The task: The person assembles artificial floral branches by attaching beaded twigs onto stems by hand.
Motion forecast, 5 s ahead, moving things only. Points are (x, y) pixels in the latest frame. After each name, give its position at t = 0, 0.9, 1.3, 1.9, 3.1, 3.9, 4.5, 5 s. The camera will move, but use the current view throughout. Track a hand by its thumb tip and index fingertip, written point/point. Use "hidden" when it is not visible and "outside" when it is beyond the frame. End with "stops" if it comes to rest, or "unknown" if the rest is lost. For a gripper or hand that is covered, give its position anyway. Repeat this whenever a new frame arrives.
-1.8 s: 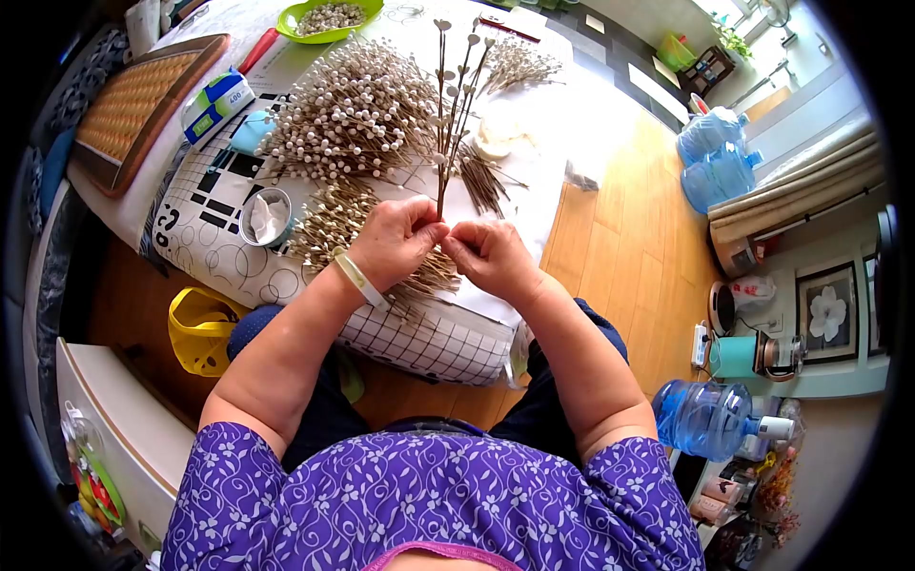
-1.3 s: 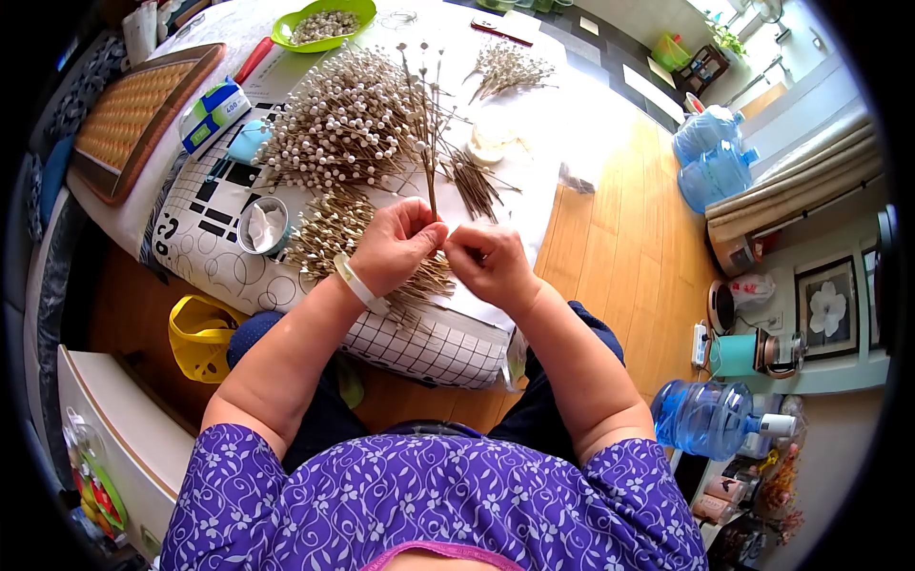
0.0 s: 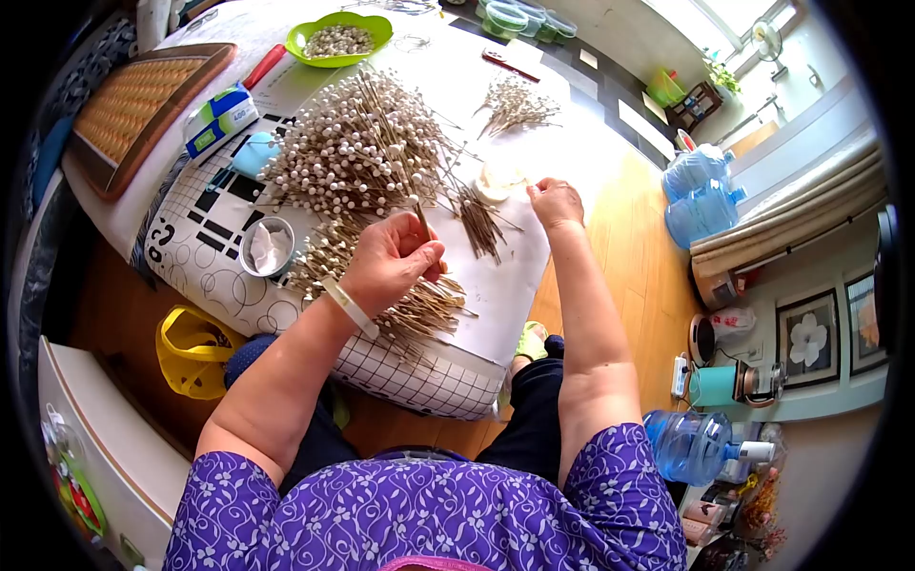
branch of white beaded twigs: (400, 171) (383, 185) (386, 184) (392, 185) (369, 172) (376, 179) (379, 178) (387, 180)
thin glue stick: hidden (445, 277) (444, 271) (447, 272) hidden (441, 260) (444, 259) (542, 200)
left hand: (439, 248)/(436, 246) (426, 235)/(425, 240) (427, 236)/(426, 239) (432, 236)/(430, 241) (416, 221)/(414, 226) (422, 223)/(419, 228) (424, 225)/(423, 231) (428, 232)/(426, 236)
right hand: (532, 185)/(538, 188) (459, 291)/(462, 291) (457, 286)/(460, 286) (459, 285)/(463, 286) (540, 169)/(534, 168) (470, 281)/(459, 271) (470, 283)/(459, 269) (554, 213)/(553, 211)

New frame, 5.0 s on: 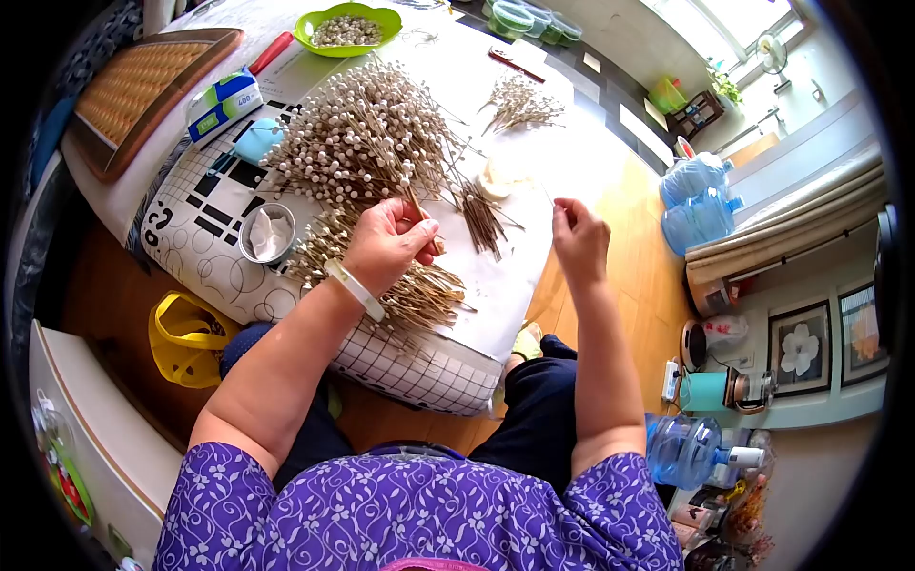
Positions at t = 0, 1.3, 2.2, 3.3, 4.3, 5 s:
branch of white beaded twigs: (396, 168) (480, 189) (513, 177) (526, 192) hidden hidden
left hand: (435, 223)/(433, 226) (480, 283)/(480, 287) (473, 284)/(471, 291) (473, 281)/(479, 284) (508, 95)/(487, 107) (457, 226)/(442, 239)
right hand: (559, 210)/(557, 208) (482, 245)/(476, 256) (480, 244)/(475, 254) (483, 260)/(469, 266) (551, 308)/(538, 299) (488, 297)/(488, 295)

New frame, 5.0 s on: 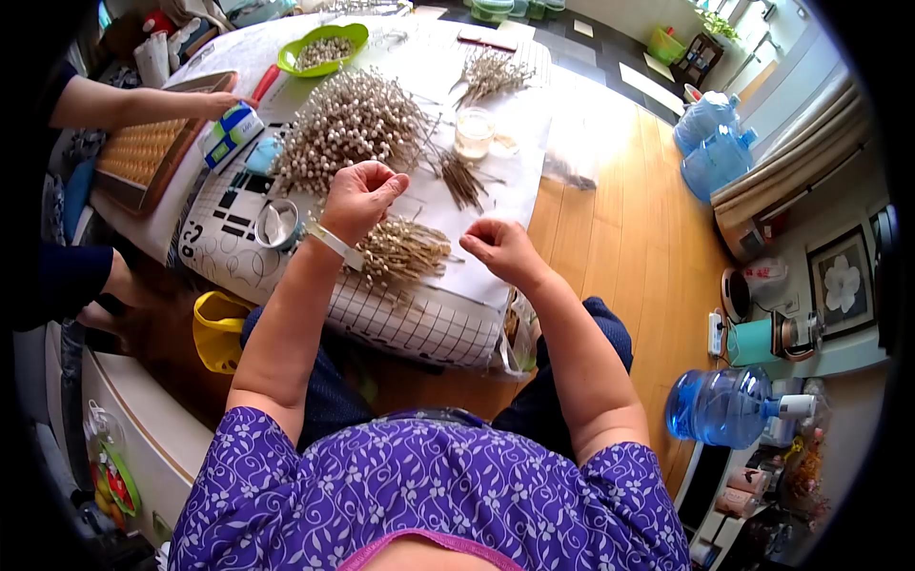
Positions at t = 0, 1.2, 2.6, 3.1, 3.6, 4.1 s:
sprig of white beaded twigs: hidden hidden (416, 166) (386, 140) (399, 131) (420, 127)
left hand: (406, 178)/(398, 192) (399, 230)/(391, 228) (421, 203)/(425, 209) (392, 182)/(395, 188) (412, 195)/(415, 196) (416, 194)/(416, 199)
right hand: (463, 242)/(466, 243) (457, 229)/(459, 229) (434, 222)/(437, 226) (486, 173)/(489, 172) (438, 193)/(438, 195) (431, 189)/(433, 191)

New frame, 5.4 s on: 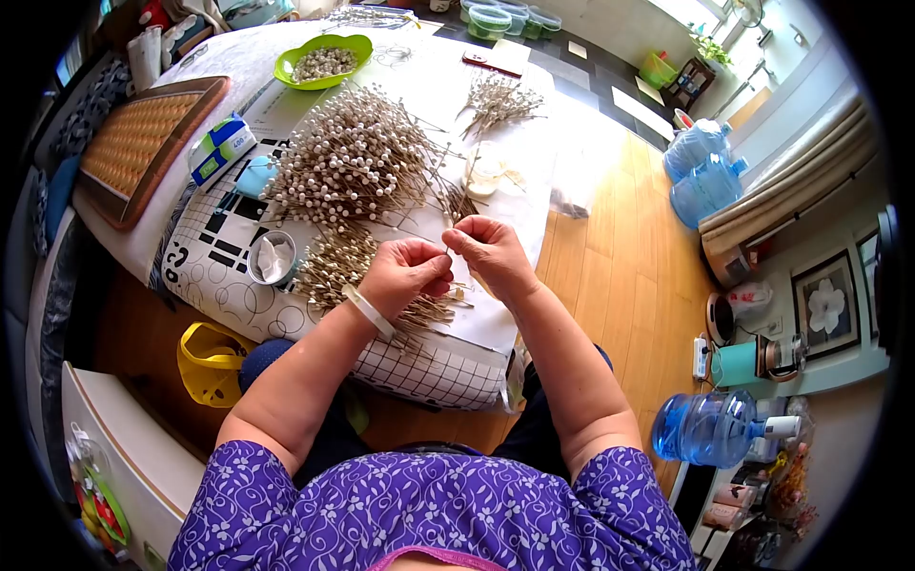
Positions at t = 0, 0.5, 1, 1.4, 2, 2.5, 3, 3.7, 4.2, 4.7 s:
sprig of white beaded twigs: (469, 178) (450, 178) (431, 159) (452, 176) (458, 175) (465, 176) (467, 169) (371, 128) (346, 118) (403, 142)
strip of tan floral tape: (480, 285) (498, 273) hidden hidden hidden hidden hidden hidden hidden hidden
left hand: (446, 257)/(451, 261) (435, 246)/(436, 252) (421, 242)/(421, 246) (441, 250)/(444, 255) (443, 253)/(445, 258) (445, 256)/(447, 258) (440, 250)/(444, 248) (370, 202)/(372, 204) (359, 196)/(363, 195) (404, 221)/(408, 226)
right hand: (449, 234)/(448, 241) (469, 206)/(461, 214) (470, 245)/(477, 244) (454, 234)/(454, 239) (449, 236)/(450, 240) (454, 232)/(453, 236) (444, 229)/(443, 233) (423, 273)/(427, 271) (438, 250)/(440, 249) (446, 222)/(448, 222)

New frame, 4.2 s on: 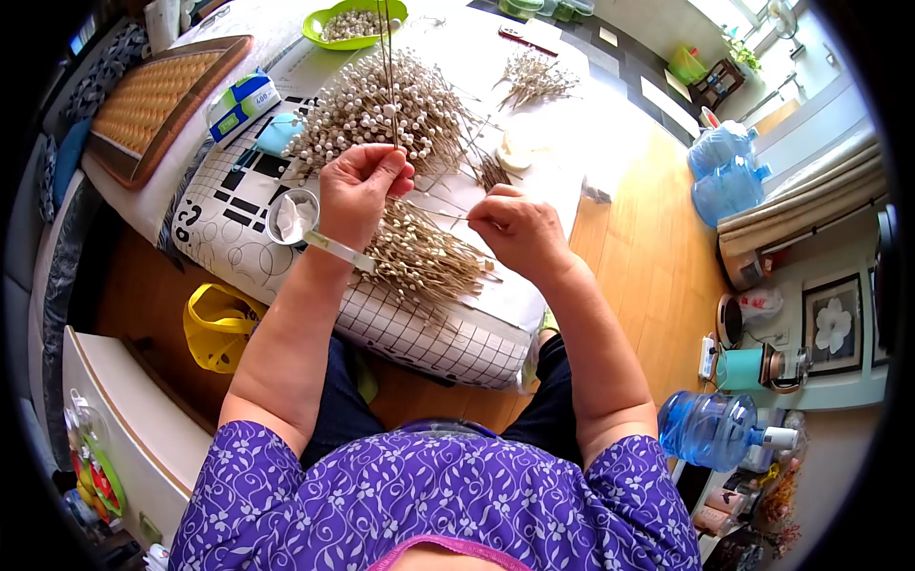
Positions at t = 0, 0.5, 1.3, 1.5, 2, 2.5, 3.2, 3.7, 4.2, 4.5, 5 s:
sprig of white beaded twigs: (390, 71) (449, 102) (489, 118) (490, 118) (500, 128) (507, 131) (474, 117) (465, 115) stops
thin glue stick: hidden hidden hidden hidden hidden hidden hidden hidden hidden (571, 121) (540, 149)
left hand: (398, 154)/(402, 154) (444, 184)/(447, 190) (472, 203)/(473, 208) (471, 205)/(474, 210) (475, 211)/(477, 215) (477, 213)/(479, 219) (458, 193)/(458, 198) (454, 193)/(457, 201) unknown
right hand: (478, 218)/(478, 217) (489, 189)/(491, 189) (478, 197)/(478, 199) (479, 200)/(479, 202) (487, 195)/(485, 197) (489, 198)/(486, 202) (534, 197)/(532, 197) (561, 160)/(568, 159) (565, 157)/(567, 159) (594, 129)/(591, 128) (543, 125)/(539, 126)

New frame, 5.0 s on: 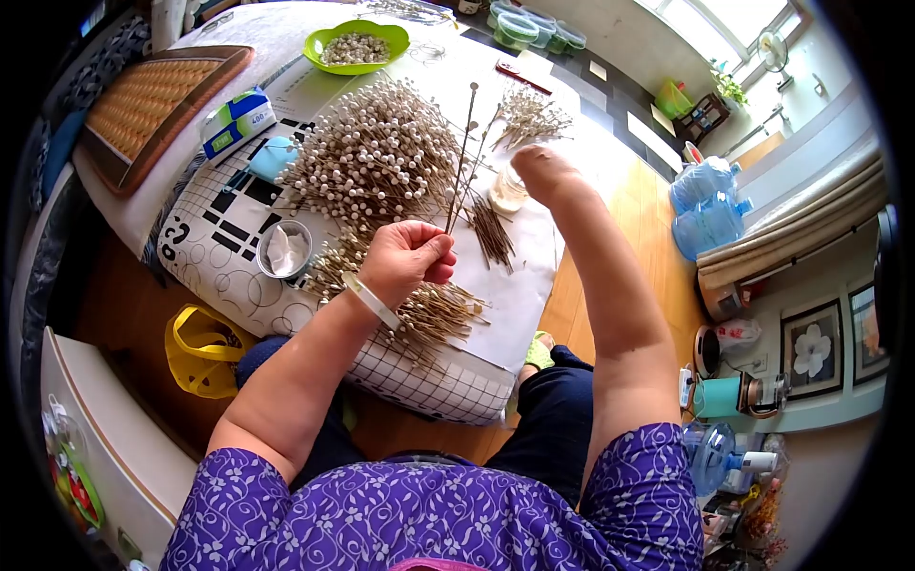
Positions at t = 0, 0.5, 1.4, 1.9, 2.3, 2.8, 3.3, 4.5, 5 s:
sprig of white beaded twigs: (465, 161) (467, 169) (463, 172) (464, 171) (451, 157) (453, 156) (499, 181) (521, 205) (516, 201)
thin glue stick: (536, 197) (492, 241) (475, 244) (476, 246) (462, 245) (455, 253) hidden hidden hidden
left hand: (447, 237)/(450, 242) (453, 242)/(453, 247) (452, 239)/(454, 244) (453, 239)/(454, 243) (450, 234)/(453, 238) (451, 233)/(454, 237) (468, 257)/(473, 261) (469, 265)/(474, 269) (473, 266)/(478, 272)
right hand: (537, 170)/(534, 171) (517, 251)/(519, 251) (501, 255)/(504, 257) (501, 258)/(503, 260) (472, 268)/(477, 267) (458, 270)/(467, 271) (487, 231)/(477, 227) (493, 248)/(487, 244) (487, 247)/(483, 246)

